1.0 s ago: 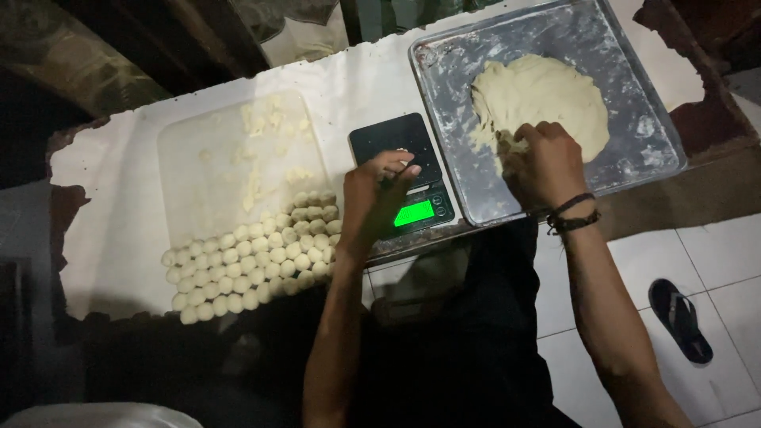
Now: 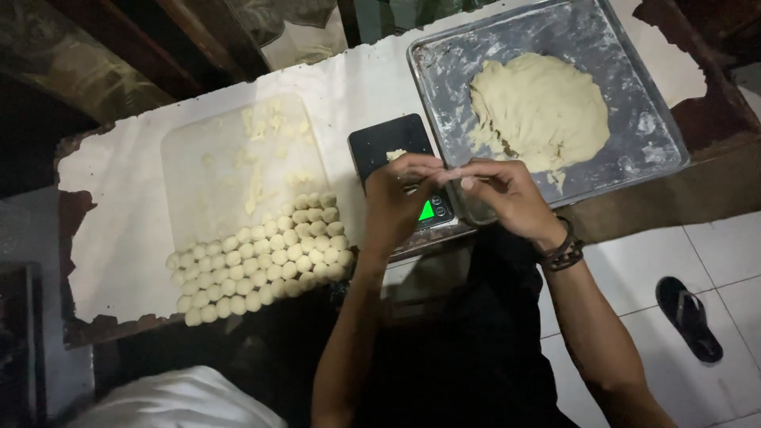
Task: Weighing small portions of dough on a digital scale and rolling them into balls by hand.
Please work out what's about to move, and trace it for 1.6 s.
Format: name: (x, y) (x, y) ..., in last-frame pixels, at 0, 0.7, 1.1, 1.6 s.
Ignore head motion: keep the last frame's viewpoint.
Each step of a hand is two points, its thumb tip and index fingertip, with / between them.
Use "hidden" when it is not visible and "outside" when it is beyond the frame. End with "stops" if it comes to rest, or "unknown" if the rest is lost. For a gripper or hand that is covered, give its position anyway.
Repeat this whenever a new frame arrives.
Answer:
small pinch of dough: (452, 175) (505, 158) (508, 160) (516, 159)
left hand: (448, 175)/(441, 161) (394, 156)/(389, 143) (394, 156)/(396, 141) (390, 155)/(395, 139)
right hand: (462, 181)/(451, 176) (507, 158)/(498, 148) (511, 158)/(507, 148) (522, 161)/(518, 148)

